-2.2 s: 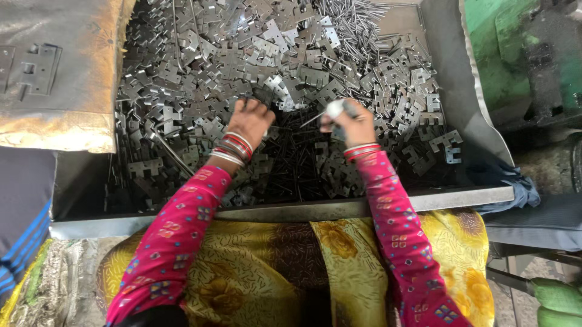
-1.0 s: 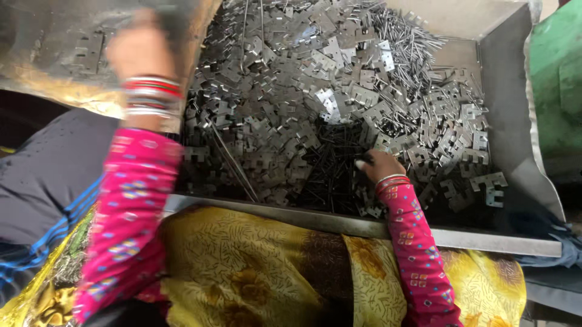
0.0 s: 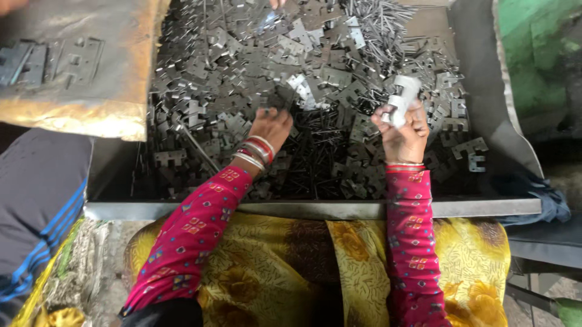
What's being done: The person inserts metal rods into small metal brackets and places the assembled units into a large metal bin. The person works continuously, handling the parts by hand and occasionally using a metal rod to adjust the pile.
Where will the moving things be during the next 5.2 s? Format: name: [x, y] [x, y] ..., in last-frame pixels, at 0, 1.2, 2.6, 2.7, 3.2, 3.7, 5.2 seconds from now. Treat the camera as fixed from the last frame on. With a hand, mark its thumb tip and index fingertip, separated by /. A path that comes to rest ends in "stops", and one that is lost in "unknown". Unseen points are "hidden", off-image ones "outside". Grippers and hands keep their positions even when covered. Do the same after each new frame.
notched metal hinge leaf: [401, 100] [332, 143] [216, 49] [166, 27] [100, 62] hidden hidden
notched metal hinge leaf: [271, 100] [311, 119] hidden hidden [83, 62] hidden hidden
notched metal hinge leaf: hidden hidden hidden hidden [340, 130] [413, 118] [328, 132]
left hand: [283, 128]/[287, 120] [314, 130]/[312, 119] [206, 81]/[208, 60] [159, 61]/[156, 46] [206, 75]/[202, 75] [283, 151]/[282, 151] [326, 148]/[317, 130]
right hand: [399, 117]/[404, 100] [345, 121]/[333, 124] [338, 159]/[342, 147] [339, 146]/[343, 138] [359, 127]/[358, 123] [414, 120]/[404, 108] [339, 126]/[321, 128]

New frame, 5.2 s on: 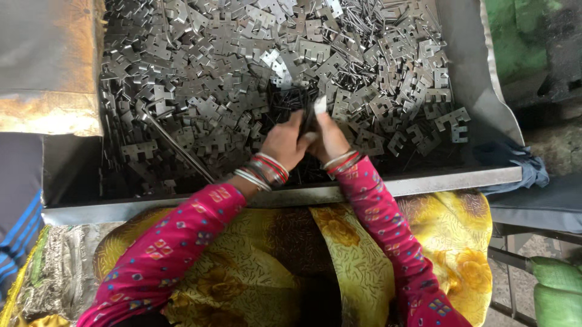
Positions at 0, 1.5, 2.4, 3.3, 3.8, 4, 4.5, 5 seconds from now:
notched metal hinge leaf: [309, 114] [25, 53] [25, 53] hidden hidden hidden hidden hidden
notched metal hinge leaf: hidden hidden [284, 111] [292, 93] [35, 30] [23, 48] stops
notched metal hinge leaf: hidden hidden hidden hidden hidden hidden [399, 67] [329, 90]
left hand: [309, 130]/[299, 111] [270, 147]/[267, 149] [276, 115]/[274, 111] [279, 113]/[275, 108] [40, 45]/[29, 30] [174, 63]/[165, 59] [254, 109]/[255, 103] [257, 107]/[257, 99]
right hand: [321, 106]/[303, 109] [340, 128]/[338, 126] [316, 128]/[326, 119] [314, 111]/[302, 107] [341, 100]/[353, 90] [344, 101]/[356, 89] [397, 78]/[395, 71] [323, 90]/[330, 89]

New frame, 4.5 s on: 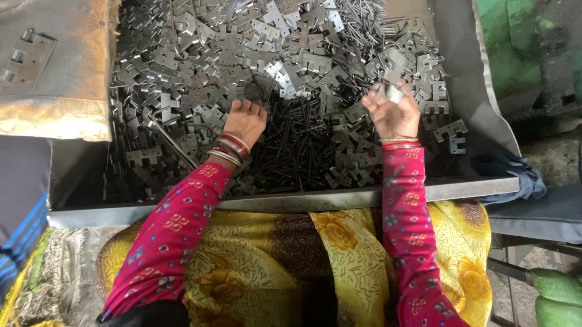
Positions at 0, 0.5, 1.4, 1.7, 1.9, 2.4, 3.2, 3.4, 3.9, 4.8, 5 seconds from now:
notched metal hinge leaf: [393, 77] [327, 98] [268, 80] [209, 73] [166, 68] [37, 54] [37, 54] [37, 54] [37, 54] hidden hidden
notched metal hinge leaf: hidden hidden hidden [343, 121] [339, 124] [335, 117] [304, 115] [293, 117] [321, 130] [63, 26] [70, 51]
notched metal hinge leaf: hidden hidden hidden hidden hidden hidden [265, 93] [260, 92] [297, 102] [103, 57] [51, 45]
left hand: [253, 116]/[254, 110] [256, 113]/[256, 106] [255, 92]/[254, 87] [78, 48]/[74, 41] [67, 50]/[58, 45] [247, 111]/[245, 113] [247, 65]/[267, 90] [265, 84]/[267, 85] [308, 119]/[296, 86] [54, 33]/[45, 22] [175, 71]/[159, 56]
right hand: [392, 87]/[390, 81] [321, 98]/[327, 97] [324, 113]/[327, 103] [341, 138]/[351, 128] [339, 142]/[348, 127] [352, 117]/[351, 108] [300, 117]/[305, 111] [294, 119]/[301, 114] [331, 113]/[314, 114] [344, 138]/[341, 127] [337, 137]/[339, 125]

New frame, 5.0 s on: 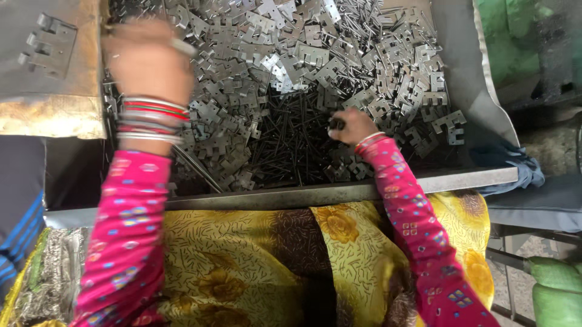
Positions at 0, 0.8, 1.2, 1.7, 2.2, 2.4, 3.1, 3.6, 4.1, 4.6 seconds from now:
notched metal hinge leaf: [337, 124] [319, 118] [356, 107] [304, 126] [189, 29] [64, 10] [51, 50] stops
notched metal hinge leaf: hidden hidden [264, 85] [300, 126] [221, 102] [186, 91] [34, 45] stops
notched metal hinge leaf: hidden hidden hidden hidden [361, 97] [366, 95] [380, 81] [314, 115] [324, 118] [336, 122]
notched metal hinge leaf: hidden hidden hidden hidden hidden hidden [206, 94] [240, 87] [257, 77] [281, 86]
left hand: [167, 71]/[151, 55] [261, 123]/[260, 124] [257, 87]/[253, 64] [303, 135]/[298, 118] [178, 62]/[180, 41] [79, 49]/[63, 27] [228, 114]/[222, 115] [245, 96]/[237, 88] [241, 84]/[246, 69] [279, 97]/[277, 85]
right hand: [334, 133]/[336, 121] [307, 122]/[314, 117] [353, 93]/[346, 92] [312, 110]/[298, 113] [343, 116]/[354, 109] [349, 113]/[356, 108] [404, 84]/[399, 79] [306, 120]/[315, 114] [301, 139]/[312, 128] [331, 104]/[322, 103]

